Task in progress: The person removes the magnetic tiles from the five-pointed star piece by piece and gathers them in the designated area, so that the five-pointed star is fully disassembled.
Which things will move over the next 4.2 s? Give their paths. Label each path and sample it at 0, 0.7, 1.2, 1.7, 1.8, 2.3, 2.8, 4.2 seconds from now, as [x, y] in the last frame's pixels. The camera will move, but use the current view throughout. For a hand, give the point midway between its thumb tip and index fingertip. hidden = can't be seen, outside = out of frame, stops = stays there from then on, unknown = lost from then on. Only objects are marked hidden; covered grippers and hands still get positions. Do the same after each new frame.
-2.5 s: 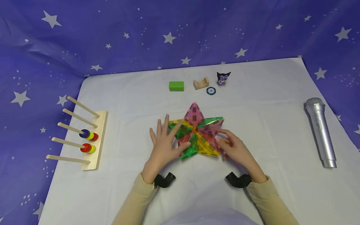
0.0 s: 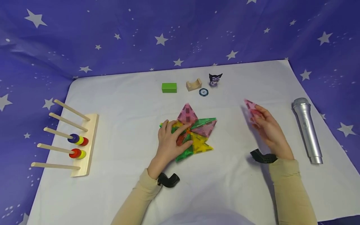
pink triangular magnetic tile: [253, 109] [267, 108] stops
yellow right-triangle magnetic tile: [200, 145] [200, 145] [200, 145] [198, 145] [198, 145] [200, 145] [199, 145] [247, 106]
right hand: [254, 112] [270, 109] [215, 140] [202, 151] [202, 150] [205, 148] [203, 149] [252, 107]

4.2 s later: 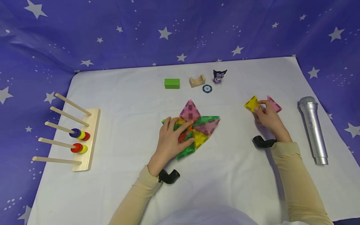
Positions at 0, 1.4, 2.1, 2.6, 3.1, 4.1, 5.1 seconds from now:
yellow equilateral magnetic tile: [200, 139] [199, 139] [198, 138] [198, 138] [198, 139] [199, 141] [228, 114]
right hand: [257, 105] [196, 138] [198, 139] [197, 139] [196, 139] [200, 139] [233, 117]

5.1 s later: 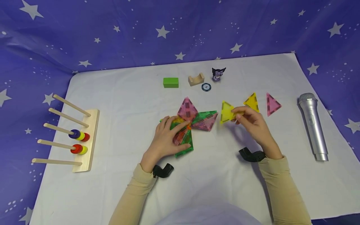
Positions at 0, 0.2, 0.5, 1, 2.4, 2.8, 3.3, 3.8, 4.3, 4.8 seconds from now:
yellow equilateral magnetic tile: [227, 112] [235, 101] [227, 103] stops
green triangular magnetic tile: [187, 142] [187, 142] [187, 142] [187, 142] [187, 145] [193, 142] [235, 128] [275, 128] [277, 129] [277, 131]
left hand: [188, 133] [188, 133] [184, 131] stops
right hand: [233, 115] [240, 102] [233, 101] [225, 104] [189, 141] [196, 140] [239, 126] [284, 127] [291, 127] [202, 136]

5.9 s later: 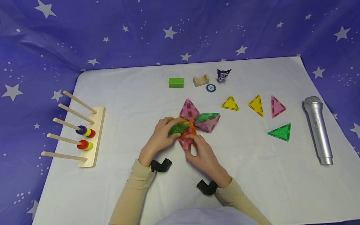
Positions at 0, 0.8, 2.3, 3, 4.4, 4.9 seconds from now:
pink triangular magnetic tile: [186, 142] [210, 132] [253, 130] stops
orange triangular magnetic tile: [192, 133] [192, 133] [192, 133] [189, 137] [225, 130] [225, 131]
right hand: [185, 145] [214, 138] [223, 134] [191, 140] [228, 131] [228, 132]

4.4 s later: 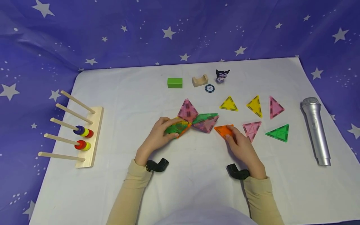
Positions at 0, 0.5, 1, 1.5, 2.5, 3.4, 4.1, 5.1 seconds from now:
green triangular magnetic tile: [175, 129] [175, 129] [175, 130] [175, 132] [172, 132] [166, 103] stops
left hand: [178, 127] [173, 127] [172, 130] [172, 130] [168, 129] [164, 102] [171, 126] [173, 128]
right hand: [227, 131] [227, 133] [190, 125] [187, 125] stops

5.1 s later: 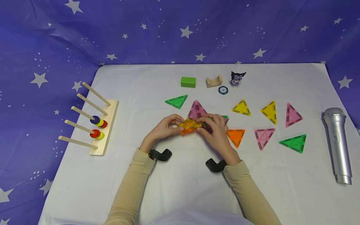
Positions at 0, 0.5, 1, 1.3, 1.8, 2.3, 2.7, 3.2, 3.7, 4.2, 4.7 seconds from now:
yellow right-triangle magnetic tile: [188, 124] [187, 125] [186, 123] [186, 123] [187, 122] [184, 119] [153, 100] stops
left hand: [183, 126] [182, 127] [183, 125] [183, 124] [181, 125] [177, 120] [150, 102] [151, 99] [174, 117] [191, 126] [186, 124]

